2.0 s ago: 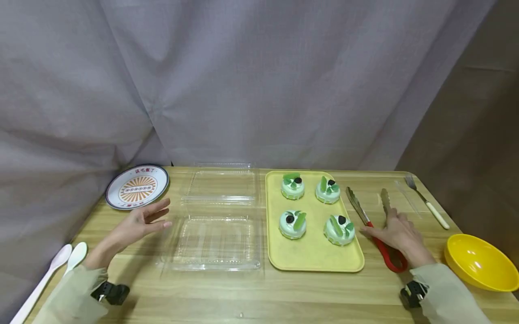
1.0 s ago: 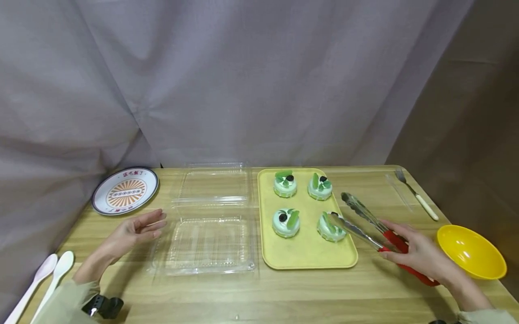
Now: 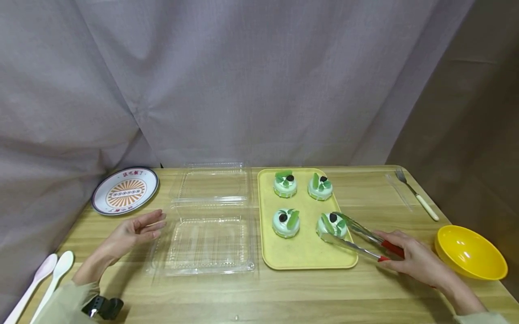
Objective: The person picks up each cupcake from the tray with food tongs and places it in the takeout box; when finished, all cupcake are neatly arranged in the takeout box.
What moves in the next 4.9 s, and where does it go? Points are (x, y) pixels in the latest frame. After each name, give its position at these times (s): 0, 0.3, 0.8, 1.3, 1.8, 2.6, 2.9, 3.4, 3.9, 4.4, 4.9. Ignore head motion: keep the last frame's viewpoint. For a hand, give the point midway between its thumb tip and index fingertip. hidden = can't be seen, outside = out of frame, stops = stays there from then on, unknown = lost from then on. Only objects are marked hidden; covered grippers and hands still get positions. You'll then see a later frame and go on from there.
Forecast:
metal food tongs with red handle: (377, 247) (379, 241) (367, 231) (258, 235) (222, 241) (223, 245) (241, 229) (338, 227) (333, 234) stops
green frosted cupcake: (332, 227) (333, 218) (322, 201) (208, 223) (176, 242) (180, 252) stops
right hand: (383, 247) (384, 243) (372, 230) (268, 233) (230, 238) (230, 243) (253, 228) (345, 226) (339, 234) (336, 234) (334, 234)

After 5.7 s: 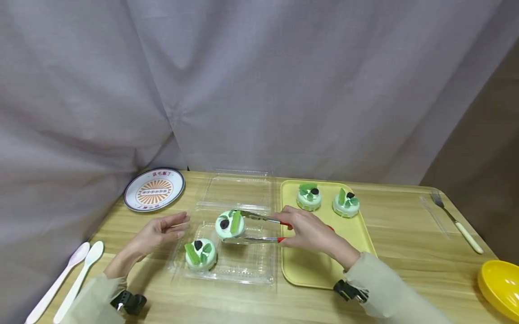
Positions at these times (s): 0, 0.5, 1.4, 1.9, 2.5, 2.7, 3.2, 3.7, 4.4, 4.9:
metal food tongs with red handle: (276, 229) (263, 226) (263, 224) (320, 205) (388, 224) (387, 225) (384, 224) (383, 227) (322, 234) (280, 246)
green frosted cupcake: (230, 226) (222, 229) stops
green frosted cupcake: (346, 203) (346, 203) (346, 203) (346, 203) (346, 203) (346, 203) (346, 203) (347, 206) (276, 220) (233, 252)
right hand: (283, 228) (270, 226) (271, 224) (328, 206) (398, 224) (395, 225) (392, 224) (392, 225) (329, 233) (285, 245)

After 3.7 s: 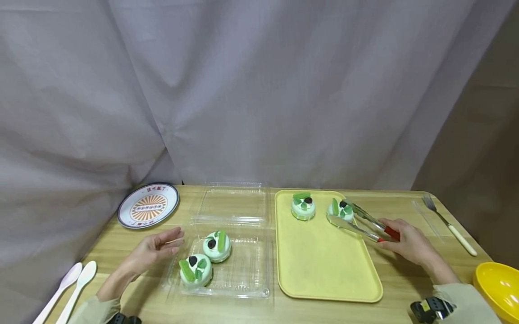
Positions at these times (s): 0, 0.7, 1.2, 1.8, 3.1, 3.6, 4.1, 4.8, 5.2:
metal food tongs with red handle: (378, 232) (316, 242) (275, 256) (270, 257) (274, 256) (309, 223) (347, 221) (338, 222) (339, 225)
green frosted cupcake: (341, 212) (269, 230) (227, 264) (226, 270) (230, 271) stops
right hand: (386, 230) (323, 241) (280, 255) (276, 256) (279, 256) (317, 222) (353, 219) (345, 222) (346, 225)

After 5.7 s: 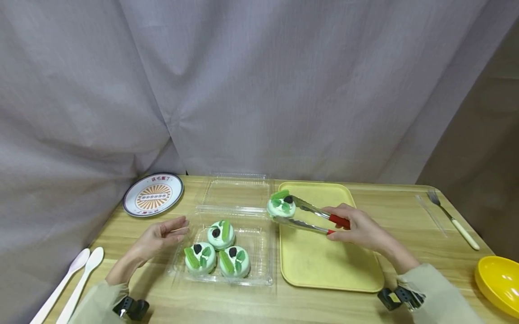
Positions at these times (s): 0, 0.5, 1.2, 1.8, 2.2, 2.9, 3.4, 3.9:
metal food tongs with red handle: (326, 223) (295, 230) (289, 225) (286, 227) (286, 227) (286, 226) (293, 229) (367, 215)
green frosted cupcake: (281, 206) (248, 228) (246, 230) (244, 230) (244, 230) (251, 235) stops
right hand: (331, 223) (301, 230) (296, 226) (291, 228) (292, 227) (292, 227) (299, 227) (367, 208)

